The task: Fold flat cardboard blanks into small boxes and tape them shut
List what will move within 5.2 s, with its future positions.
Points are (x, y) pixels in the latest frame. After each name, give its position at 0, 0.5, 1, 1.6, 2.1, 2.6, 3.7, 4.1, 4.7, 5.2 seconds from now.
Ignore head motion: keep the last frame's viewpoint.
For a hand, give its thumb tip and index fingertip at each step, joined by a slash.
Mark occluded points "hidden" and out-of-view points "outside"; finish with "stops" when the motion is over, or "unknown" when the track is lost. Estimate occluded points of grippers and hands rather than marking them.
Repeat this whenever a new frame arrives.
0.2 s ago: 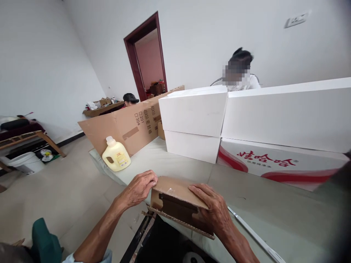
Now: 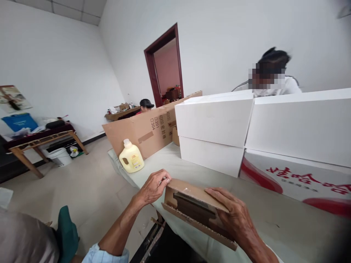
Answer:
small brown cardboard box: (197, 210) (199, 204) (199, 213) (194, 208) (196, 212) (197, 225) (205, 204) stops
left hand: (168, 179)/(170, 185) (170, 181)/(172, 185) (167, 186)/(170, 190) (166, 188)/(169, 191) (175, 191)/(178, 197) (214, 191)/(218, 201) (191, 193)/(192, 185) (194, 186)/(194, 187) (195, 184)/(193, 190) (198, 196)/(201, 195)
right hand: (220, 207)/(201, 191) (218, 198)/(203, 189) (216, 204)/(202, 194) (215, 208)/(201, 197) (210, 212)/(196, 200) (199, 212)/(193, 203) (205, 184)/(217, 190) (225, 177)/(221, 179) (215, 188)/(211, 192) (213, 186)/(210, 190)

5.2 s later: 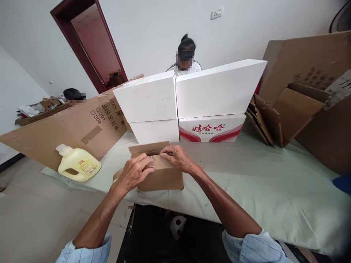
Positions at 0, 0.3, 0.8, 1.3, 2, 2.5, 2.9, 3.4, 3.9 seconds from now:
strip of clear packing tape: (152, 162) (151, 162) (137, 151) (138, 153) (121, 158) (119, 179) (115, 191) (110, 205) (110, 203)
left hand: (152, 166)/(154, 164) (150, 163)/(150, 170) (136, 153)/(137, 157) (137, 152)/(137, 157) (113, 160)/(109, 164) (114, 177)/(123, 172) (113, 197)/(118, 201) (99, 211)/(107, 196) (112, 216)/(118, 201)
right hand: (161, 154)/(160, 158) (161, 155)/(161, 159) (161, 158)/(161, 163) (161, 160)/(161, 164) (140, 168)/(126, 168) (134, 174)/(119, 173) (119, 188)/(100, 200) (109, 209)/(88, 222) (115, 194)/(103, 202)

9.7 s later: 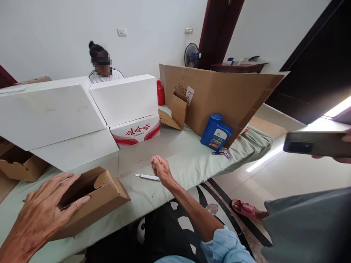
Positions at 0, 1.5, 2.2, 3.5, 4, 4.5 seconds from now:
small brown cardboard box: (88, 201) (89, 196) (82, 197) (82, 202) (146, 135) (178, 102)
left hand: (81, 194)/(80, 173) (86, 191)/(84, 176) (52, 200)/(58, 194) (48, 218)/(21, 217) unknown

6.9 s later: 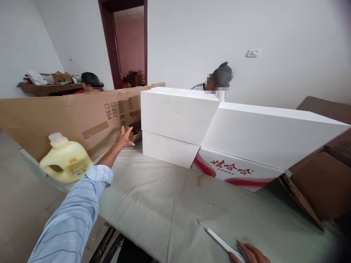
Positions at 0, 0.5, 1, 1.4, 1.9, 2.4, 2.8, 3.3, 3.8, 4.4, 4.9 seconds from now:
small brown cardboard box: (135, 134) (138, 156) (144, 200) (189, 224) (194, 222) outside (187, 236) (184, 233) (188, 244) outside outside

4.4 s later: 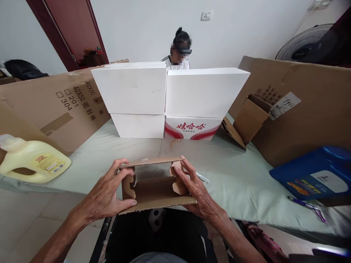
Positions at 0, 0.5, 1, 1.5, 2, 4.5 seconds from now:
small brown cardboard box: (156, 185) (153, 180) (163, 197) (166, 194) (161, 176) (248, 117)
left hand: (130, 195)/(131, 178) (119, 195)/(126, 174) (133, 223)/(138, 203) (147, 213)/(145, 198) (131, 176)/(118, 168) (136, 170)/(135, 171)
right hand: (175, 194)/(176, 168) (177, 186)/(170, 164) (184, 184)/(184, 170) (195, 175)/(191, 172) (193, 173)/(185, 167) (254, 130)/(250, 127)

